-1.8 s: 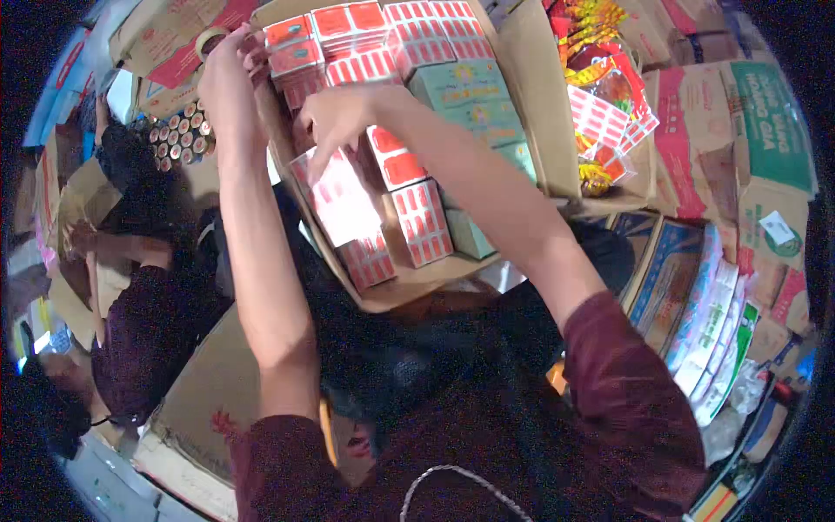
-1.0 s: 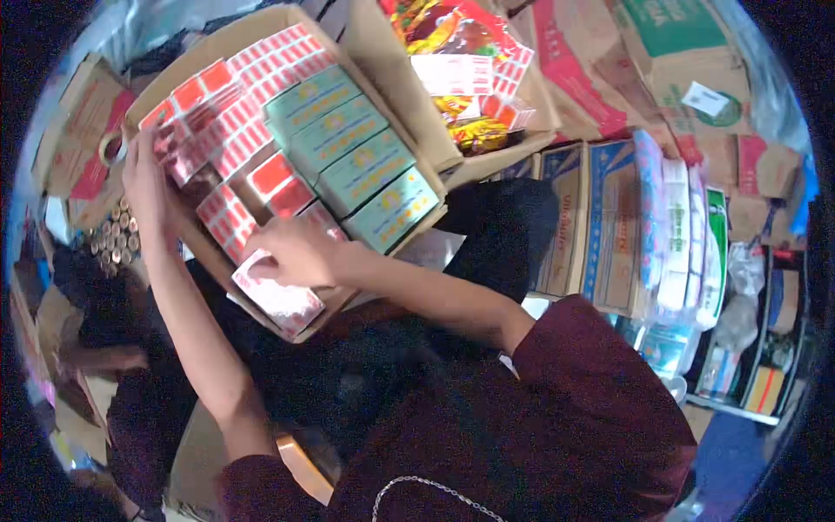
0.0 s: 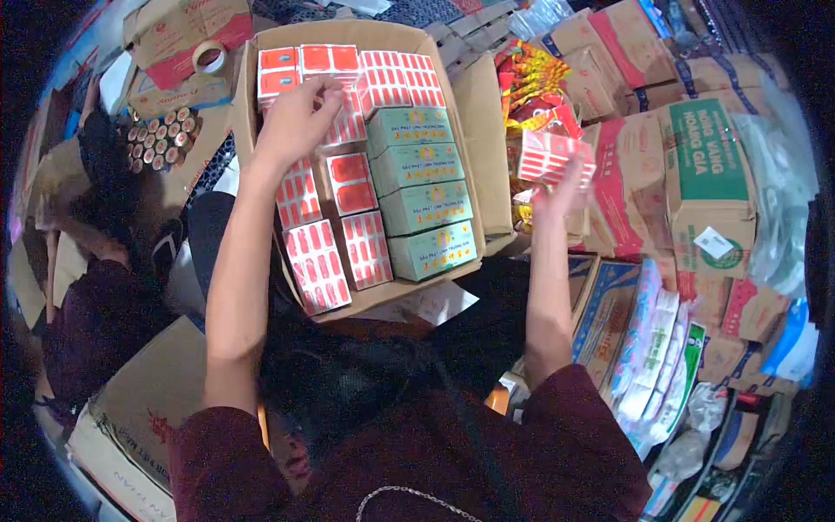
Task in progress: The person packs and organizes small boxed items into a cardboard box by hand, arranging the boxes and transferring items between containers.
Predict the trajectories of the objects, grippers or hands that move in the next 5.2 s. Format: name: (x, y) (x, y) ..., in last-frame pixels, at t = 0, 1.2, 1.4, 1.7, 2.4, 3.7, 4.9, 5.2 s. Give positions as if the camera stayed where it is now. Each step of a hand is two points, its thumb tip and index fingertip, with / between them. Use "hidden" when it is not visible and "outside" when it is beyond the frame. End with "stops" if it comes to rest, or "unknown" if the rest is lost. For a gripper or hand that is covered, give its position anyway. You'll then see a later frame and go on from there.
red and white wrapped pack of small boxes: (556, 159) (376, 256) stops
red and white wrapped pack of small boxes: (576, 167) (576, 167) (576, 167) (571, 178) (593, 207) (374, 172) stops
red and white wrapped pack of small boxes: hidden hidden hidden hidden (566, 177) (566, 177) (579, 193) (432, 162)
left hand: (340, 92)/(336, 85) (391, 217)/(353, 212) (390, 210)/(354, 203) (378, 172)/(354, 168) (390, 163)/(384, 149) (361, 154)/(354, 132) (418, 146)/(422, 119) (445, 202)/(420, 127)
right hand: (571, 150)/(562, 146) (545, 165)/(562, 157) (548, 190)/(569, 182) (537, 207)/(561, 200) (578, 223)/(604, 204) (589, 213)/(594, 206) (572, 197)/(577, 190) (423, 226)/(436, 170)

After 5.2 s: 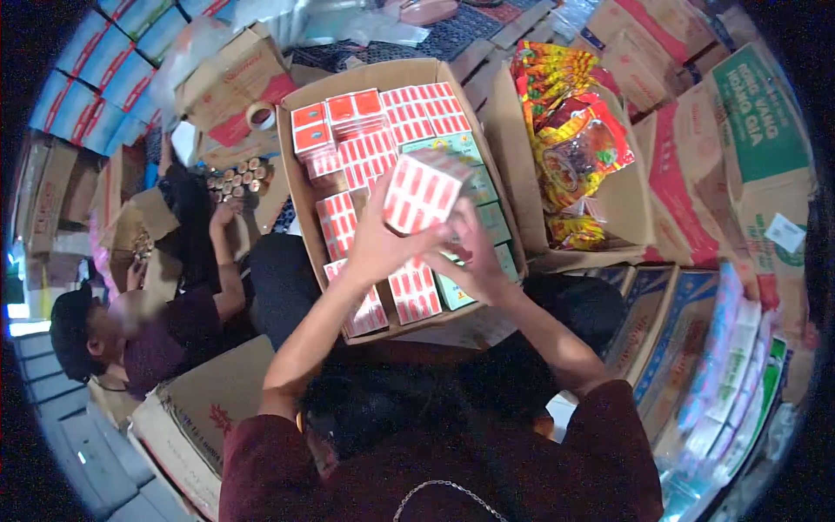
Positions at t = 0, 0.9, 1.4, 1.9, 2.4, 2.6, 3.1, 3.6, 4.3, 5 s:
red and white wrapped pack of small boxes: (423, 194) (340, 227) stops
red and white wrapped pack of small boxes: hidden hidden hidden hidden hidden hidden hidden (610, 199) (471, 228) (370, 133)
left hand: (444, 230)/(409, 163) (358, 188)/(337, 161) (354, 206)/(347, 185) (360, 205)/(342, 193) (331, 146)/(335, 148) (345, 141)/(348, 145) (358, 139)/(363, 144) (359, 139)/(364, 142) (452, 250)/(456, 197) (375, 150)/(341, 138)
right hand: (425, 256)/(439, 200) (516, 221)/(520, 180) (523, 208)/(523, 178) (617, 184)/(624, 168) (603, 194)/(603, 193) (589, 216)/(592, 212) (581, 205)/(584, 201) (605, 212)/(622, 194) (502, 223)/(512, 189) (524, 210)/(515, 188)

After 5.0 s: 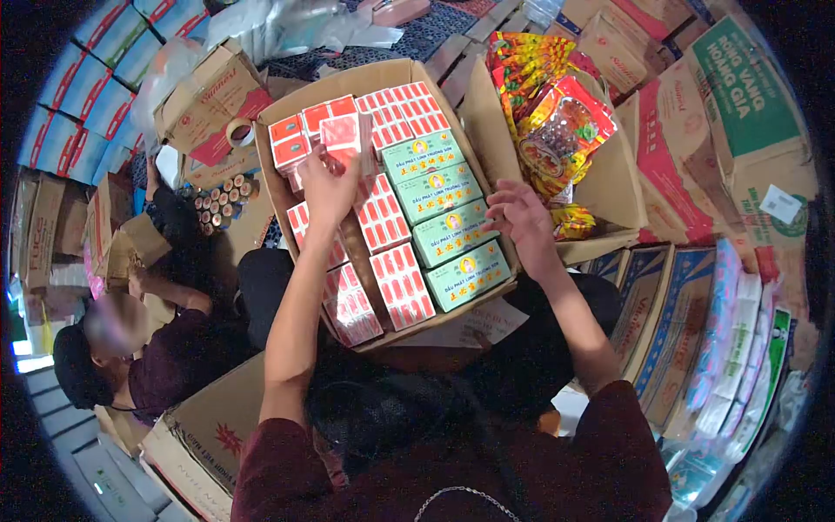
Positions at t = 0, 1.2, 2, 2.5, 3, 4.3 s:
red and white wrapped pack of small boxes: (347, 141) (359, 153) stops
red and white wrapped pack of small boxes: hidden hidden (593, 187) (554, 154) (314, 149) (304, 170)
left hand: (354, 158)/(319, 148) (358, 173)/(336, 144) (359, 177)/(348, 156) (418, 196)/(426, 176) (303, 145)/(312, 139) (297, 180)/(265, 166)
right hand: (508, 206)/(498, 183) (556, 193)/(563, 182) (591, 196)/(596, 175) (545, 205)/(573, 175) (465, 227)/(467, 200) (464, 226)/(461, 205)

